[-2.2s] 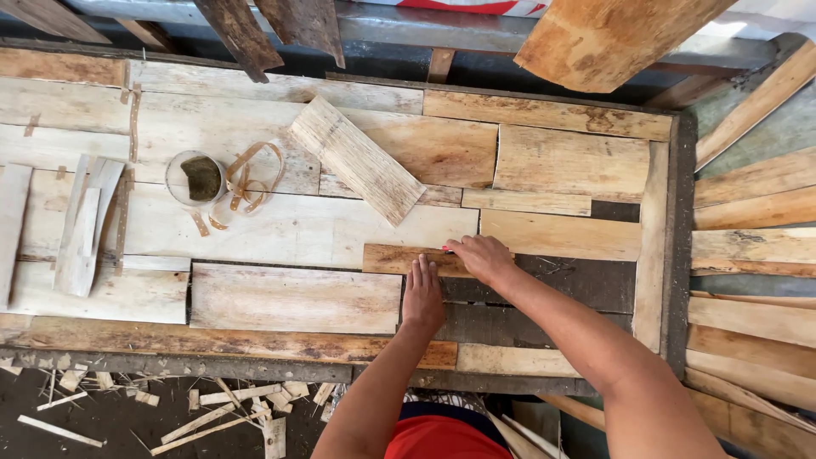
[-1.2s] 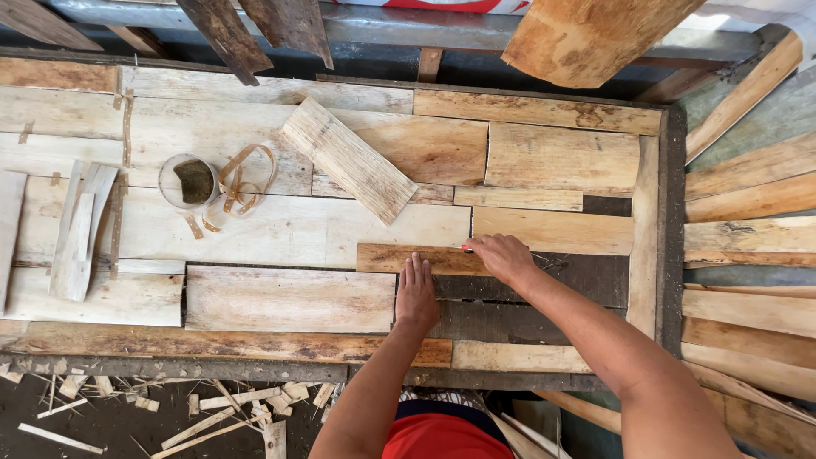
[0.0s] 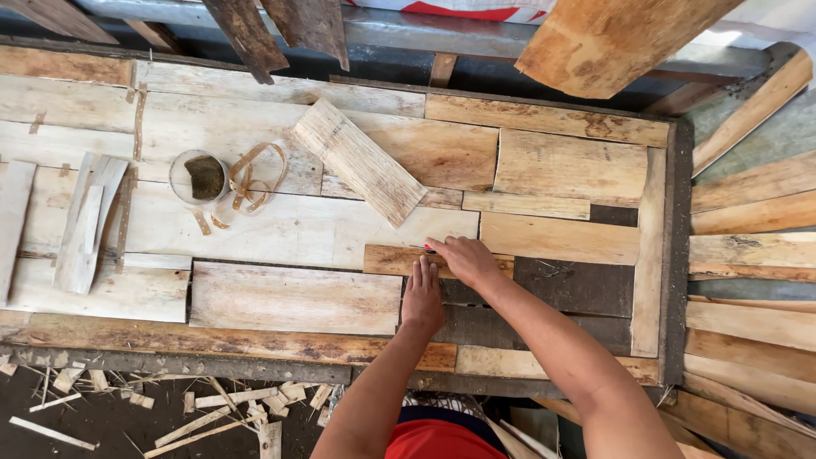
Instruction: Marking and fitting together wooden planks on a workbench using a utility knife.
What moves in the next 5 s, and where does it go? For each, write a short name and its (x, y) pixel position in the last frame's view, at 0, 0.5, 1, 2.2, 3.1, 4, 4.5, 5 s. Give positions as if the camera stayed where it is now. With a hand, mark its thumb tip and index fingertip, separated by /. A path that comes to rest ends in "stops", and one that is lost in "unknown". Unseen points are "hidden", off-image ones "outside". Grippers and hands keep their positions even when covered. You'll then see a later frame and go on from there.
red utility knife: (428, 247) (424, 247) (426, 250) (480, 252) (456, 258) (513, 258) (513, 267) (471, 268)
narrow brown wooden strip: (439, 263) (439, 263) (439, 264) (441, 262) (444, 264) (496, 252) (495, 245) (465, 255)
left hand: (438, 302)/(431, 263) (438, 302)/(431, 263) (439, 301)/(432, 263) (444, 305)/(431, 261) (420, 295)/(416, 272) (389, 296)/(395, 269) (388, 297)/(395, 267) (417, 299)/(412, 279)
right hand: (446, 251)/(429, 237) (440, 251)/(425, 236) (441, 254)/(425, 239) (496, 256)/(480, 246) (455, 280)/(460, 249) (491, 268)/(518, 266) (488, 276)/(517, 273) (444, 280)/(475, 266)

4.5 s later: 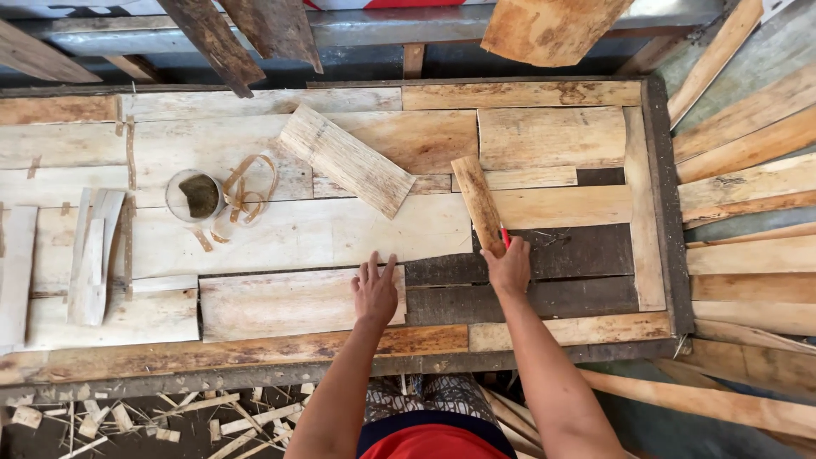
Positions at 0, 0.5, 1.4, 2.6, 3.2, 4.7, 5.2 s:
red utility knife: (505, 237) (463, 243) (426, 274) (418, 279) stops
narrow brown wooden strip: (485, 219) (456, 231) (401, 277) (392, 291) stops
left hand: (390, 286)/(392, 255) (417, 282)/(409, 264) (373, 258)/(349, 244) (386, 288)/(371, 266) (387, 288)/(373, 258) stops
right hand: (482, 250)/(509, 243) (439, 258)/(468, 241) (412, 281)/(413, 285) (407, 290)/(408, 286) stops

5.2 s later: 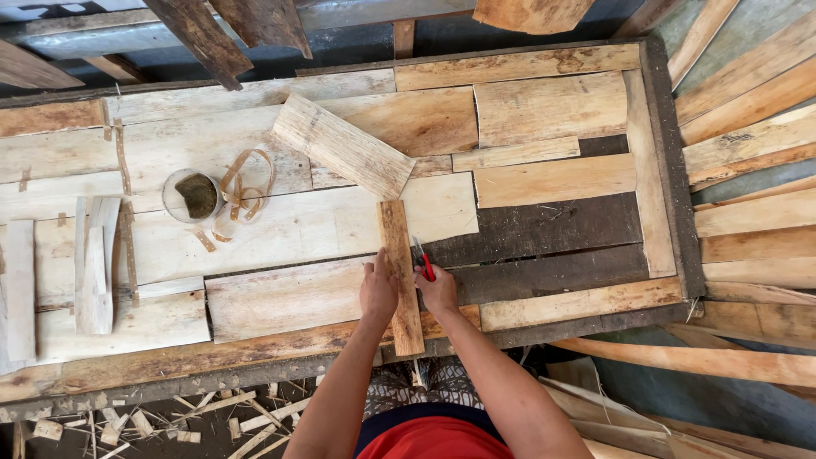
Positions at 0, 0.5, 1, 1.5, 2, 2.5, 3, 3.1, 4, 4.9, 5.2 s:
red utility knife: (426, 265) (426, 263) (427, 245) (416, 245) (414, 244) (415, 253) (414, 244) stops
left hand: (393, 276)/(379, 247) (388, 278)/(391, 239) (399, 274)/(396, 232) stops
right hand: (415, 273)/(417, 270) (414, 273)/(417, 271) (427, 257)/(432, 241) (421, 261)/(429, 230) (417, 260)/(425, 229) (415, 274)/(427, 241) (419, 263)/(426, 229) (420, 261)/(425, 226) (411, 256)/(421, 228) (420, 262)/(423, 227) (421, 261)/(426, 227)

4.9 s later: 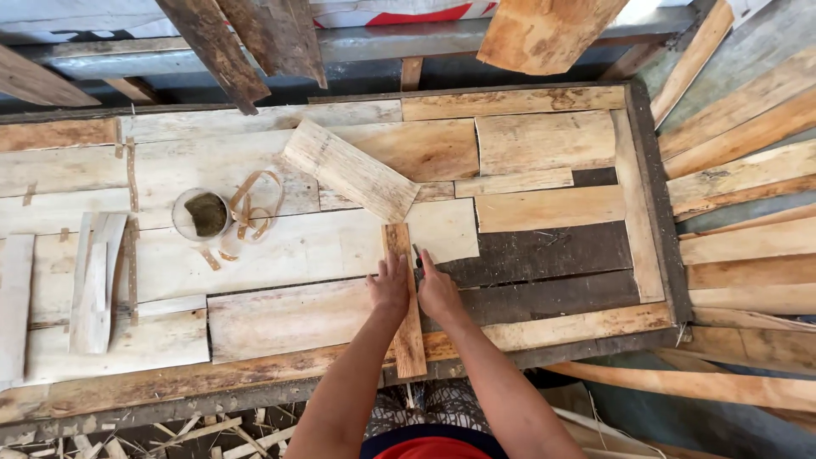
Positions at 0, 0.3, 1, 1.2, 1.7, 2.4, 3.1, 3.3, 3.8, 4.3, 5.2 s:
red utility knife: (418, 261) (418, 261) (415, 264) (414, 265) (420, 273) (426, 272) (476, 241) (485, 235) (488, 244) (440, 267) (420, 265)
small pale veneer piece: hidden hidden hidden hidden hidden hidden (440, 250) (442, 251) (452, 250) (473, 258) (473, 258)
right hand: (423, 280)/(427, 246) (424, 279)/(429, 246) (417, 275)/(422, 248) (416, 281)/(422, 255) (415, 289)/(427, 261) (426, 285)/(434, 284) (465, 251)/(471, 249) (473, 242)/(482, 243) (477, 243)/(482, 242) (439, 278)/(444, 267) (420, 279)/(427, 254)

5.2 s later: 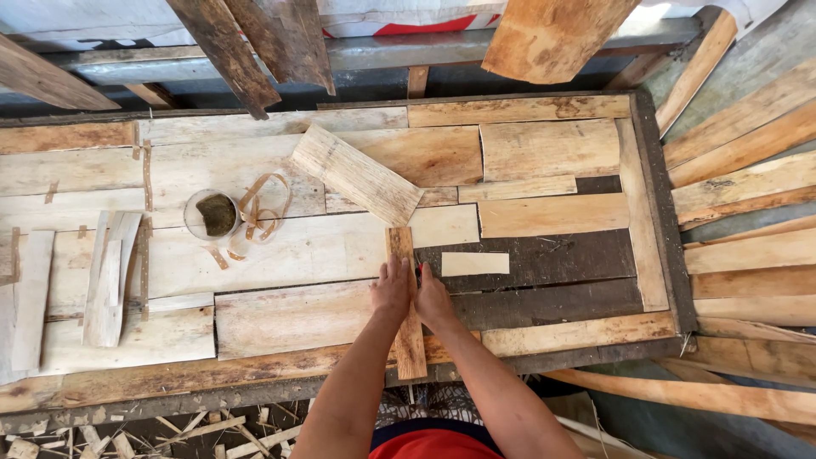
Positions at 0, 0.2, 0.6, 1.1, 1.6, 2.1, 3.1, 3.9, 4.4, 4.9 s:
red utility knife: (422, 270) (425, 293) (423, 269) (459, 280) (476, 265) (464, 260) (439, 298) (443, 316) (432, 308) (381, 294)
narrow brown wooden strip: (405, 302) (406, 302) (406, 302) (404, 303) (398, 301) (381, 305) (374, 302) stops
small pale veneer piece: (476, 264) (476, 264) (476, 264) (476, 264) (476, 264) (478, 265) (405, 323) (395, 322) (385, 316) (334, 301)
left hand: (402, 296)/(404, 256) (403, 296)/(404, 256) (401, 297)/(405, 256) (407, 286)/(402, 256) (405, 290)/(393, 254) (398, 294)/(376, 269) (394, 325)/(394, 331) (374, 332)/(371, 325) (360, 330)/(351, 316) (296, 318)/(299, 311)
right hand: (421, 284)/(429, 259) (430, 311)/(434, 286) (426, 285)/(431, 261) (452, 295)/(460, 278) (473, 275)/(478, 258) (466, 277)/(468, 250) (423, 304)/(427, 306) (430, 325)/(430, 322) (423, 315)/(421, 314) (368, 301)/(368, 302)

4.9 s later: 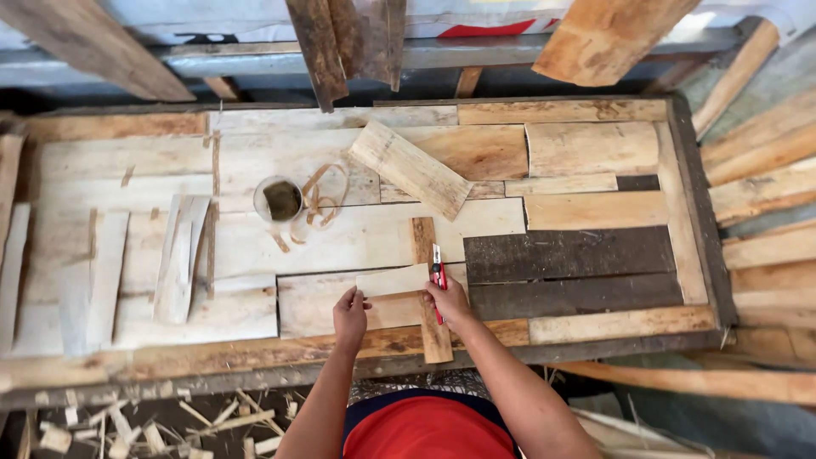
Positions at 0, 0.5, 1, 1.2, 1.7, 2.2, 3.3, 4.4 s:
red utility knife: (439, 278) (430, 271) (472, 278) (505, 279) (586, 283) (591, 275) (639, 198) (639, 204)
small pale veneer piece: (393, 280) (385, 262) (425, 264) (456, 264) (531, 270) (557, 266) (610, 236) (610, 236)
left hand: (360, 291)/(361, 286) (345, 268)/(349, 265) (390, 263)/(390, 259) (425, 262)/(424, 258) (506, 272)/(502, 269) (531, 269)/(526, 267) (591, 211)/(581, 186) (587, 208)/(580, 187)
right hand: (426, 283)/(426, 284) (416, 273)/(419, 270) (458, 278)/(460, 274) (489, 280)/(490, 276) (569, 282)/(572, 277) (577, 279)/(591, 265) (637, 200)/(637, 188) (629, 206)/(635, 199)

